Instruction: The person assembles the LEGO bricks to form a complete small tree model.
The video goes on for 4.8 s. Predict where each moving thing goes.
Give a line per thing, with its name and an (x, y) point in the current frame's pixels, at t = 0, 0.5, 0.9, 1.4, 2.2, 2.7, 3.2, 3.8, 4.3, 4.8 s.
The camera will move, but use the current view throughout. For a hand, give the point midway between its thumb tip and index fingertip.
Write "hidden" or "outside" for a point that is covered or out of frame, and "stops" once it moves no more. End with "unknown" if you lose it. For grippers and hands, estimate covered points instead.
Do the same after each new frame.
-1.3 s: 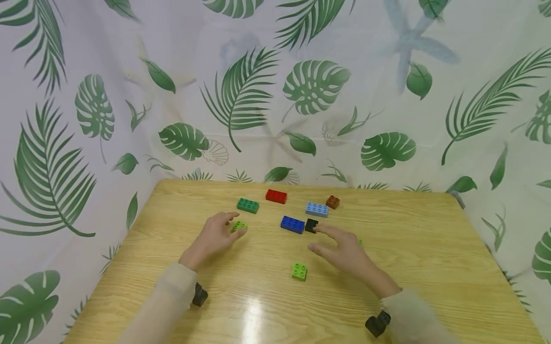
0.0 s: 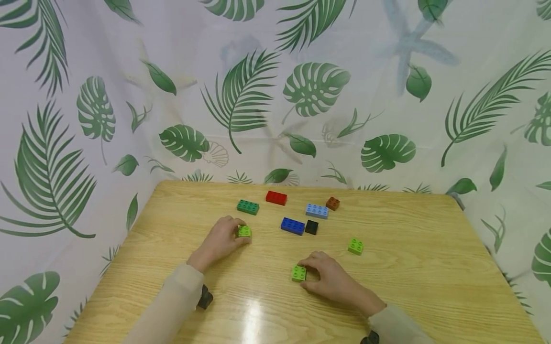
lime green square brick: (244, 231) (264, 240) (279, 251) (292, 265) (299, 269) stops
left hand: (260, 228) (277, 236) (292, 248) (304, 260) (310, 264) (310, 263) (310, 264) (308, 262) stops
right hand: (305, 266) (305, 265) (304, 264) (305, 263) (305, 263) (305, 263) (304, 264) (306, 264) (340, 237) (355, 238)

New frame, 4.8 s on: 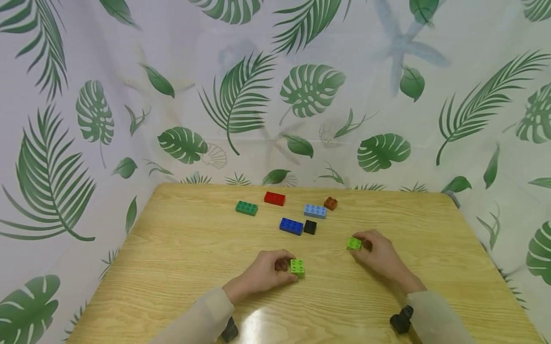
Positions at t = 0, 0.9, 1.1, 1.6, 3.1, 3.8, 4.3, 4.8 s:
lime green square brick: (355, 245) (337, 242) (327, 245) (308, 254) (298, 262) stops
left hand: (304, 261) (304, 261) (304, 261) (304, 261) (304, 262) (287, 241) (264, 210) (262, 205)
right hand: (353, 237) (338, 238) (328, 239) (311, 249) (303, 258) stops

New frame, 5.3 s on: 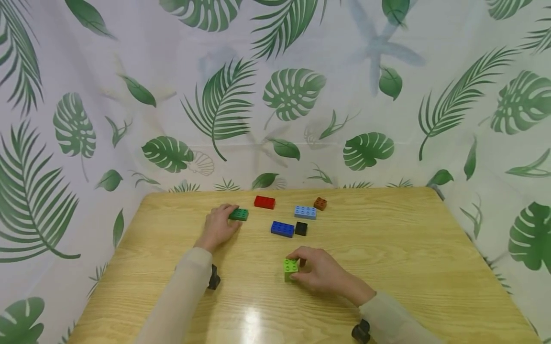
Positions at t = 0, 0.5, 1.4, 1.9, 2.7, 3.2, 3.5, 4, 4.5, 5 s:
dark green rectangular brick: (238, 214) (239, 217) (252, 233) (264, 245) (274, 257) (276, 262) stops
left hand: (251, 210) (252, 214) (266, 230) (276, 241) (285, 254) (287, 258) stops

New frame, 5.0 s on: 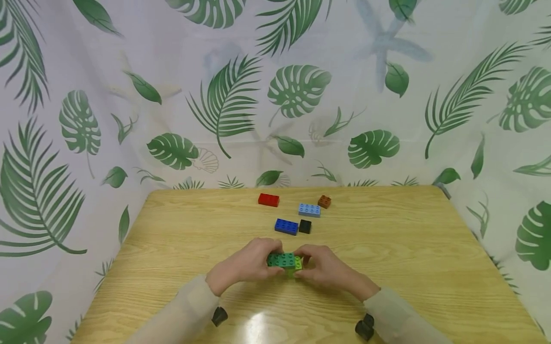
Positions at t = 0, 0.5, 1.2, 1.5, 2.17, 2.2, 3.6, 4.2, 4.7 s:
light blue rectangular brick: (310, 210) (310, 210) (310, 210) (309, 210) (309, 210) (309, 210) (310, 215) (310, 230) (309, 244)
right hand: (300, 259) (300, 258) (317, 218) (317, 211) (316, 207) (316, 207) (320, 212) (321, 225) (320, 238)

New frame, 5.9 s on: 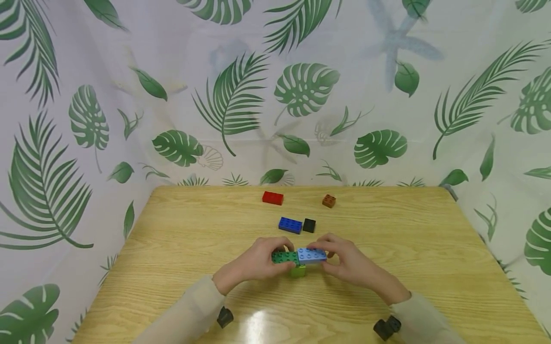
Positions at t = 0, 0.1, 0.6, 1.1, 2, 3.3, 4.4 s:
dark blue rectangular brick: (290, 226) (290, 226) (290, 226) (290, 226) (290, 226) (290, 227) (291, 247)
left hand: (302, 251) (302, 251) (302, 252) (302, 253) (297, 233) (293, 223) (294, 242)

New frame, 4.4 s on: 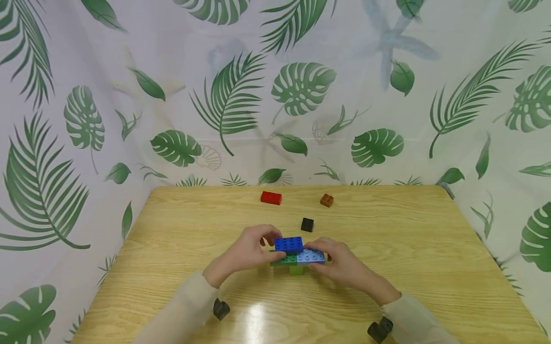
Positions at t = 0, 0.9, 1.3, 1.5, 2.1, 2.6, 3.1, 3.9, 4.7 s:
black square brick: (307, 225) (307, 225) (307, 225) (307, 225) (307, 225) (307, 225) (307, 224) (308, 220) (311, 243)
right hand: (312, 249) (305, 246) (302, 245) (302, 245) (302, 245) (314, 220) (314, 219) (315, 217) (316, 237)

